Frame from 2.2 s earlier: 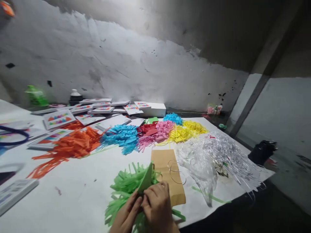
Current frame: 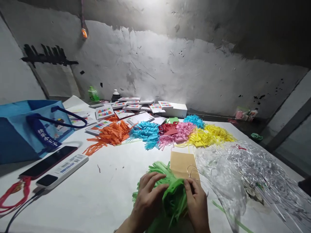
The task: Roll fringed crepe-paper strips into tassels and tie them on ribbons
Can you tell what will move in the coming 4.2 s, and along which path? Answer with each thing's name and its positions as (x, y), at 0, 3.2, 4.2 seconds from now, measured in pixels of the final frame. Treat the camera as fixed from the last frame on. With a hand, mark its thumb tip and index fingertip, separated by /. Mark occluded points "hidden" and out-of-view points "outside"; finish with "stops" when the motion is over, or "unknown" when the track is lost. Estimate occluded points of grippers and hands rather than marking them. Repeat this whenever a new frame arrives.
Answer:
stack of green fringed crepe paper: (168, 191) (219, 147) (219, 147)
green fringed crepe-paper strip: hidden (155, 215) (166, 209)
left hand: (162, 187)/(169, 187) (160, 185)/(156, 188) (165, 217)/(172, 227)
right hand: (184, 181)/(180, 186) (178, 214)/(169, 204) (189, 195)/(182, 190)

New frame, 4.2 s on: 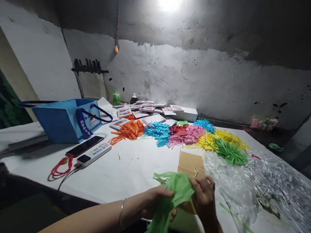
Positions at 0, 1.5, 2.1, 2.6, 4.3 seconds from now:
green fringed crepe-paper strip: (175, 191) (162, 193) (161, 196) (162, 195) (164, 189)
left hand: (174, 195)/(179, 206) (154, 207)/(157, 212) (150, 200)/(154, 207) (152, 204)/(154, 210) (152, 196)/(158, 198)
right hand: (196, 184)/(190, 179) (170, 215)/(168, 204) (205, 203)/(204, 195) (184, 207)/(178, 189) (266, 193)/(273, 203)

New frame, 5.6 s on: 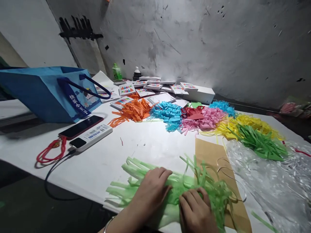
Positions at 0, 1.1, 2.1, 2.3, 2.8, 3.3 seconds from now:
green fringed crepe-paper strip: (175, 191) (179, 193) (181, 202) (180, 201) (179, 199) (181, 196)
left hand: (168, 186)/(172, 177) (168, 183)/(169, 188) (172, 198)/(173, 205) (169, 194)/(169, 200) (175, 197)/(173, 202) (179, 197)/(175, 203)
right hand: (184, 202)/(178, 202) (193, 190)/(190, 196) (196, 208)/(189, 210) (194, 198)/(191, 204) (189, 205)/(182, 206) (195, 207)/(186, 209)

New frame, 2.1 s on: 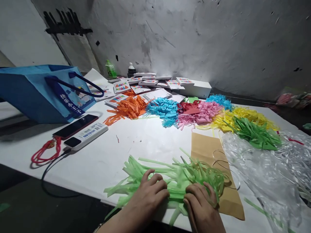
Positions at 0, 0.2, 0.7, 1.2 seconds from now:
left hand: (167, 191)/(168, 197) (165, 187)/(165, 192) (170, 189)/(169, 194) (174, 189)/(170, 195)
right hand: (190, 198)/(184, 200) (189, 189)/(186, 195) (183, 195)/(177, 197) (189, 197)/(181, 200)

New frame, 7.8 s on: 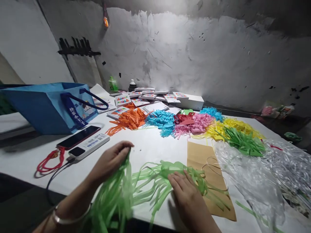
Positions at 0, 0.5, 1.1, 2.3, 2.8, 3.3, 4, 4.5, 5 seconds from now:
green fringed crepe-paper strip: (116, 191) (121, 149) stops
green fringed crepe-paper strip: (170, 172) (175, 169) (172, 172) (171, 186) (165, 183) (171, 188) (168, 200) (165, 198) (164, 205)
right hand: (181, 189)/(169, 178) (185, 180)/(178, 180) (188, 192)/(176, 177) (183, 180)/(182, 186) (178, 200)/(169, 194) (177, 207)/(171, 200) (181, 204)/(178, 209) (174, 198)/(172, 200) (177, 207)/(170, 207)

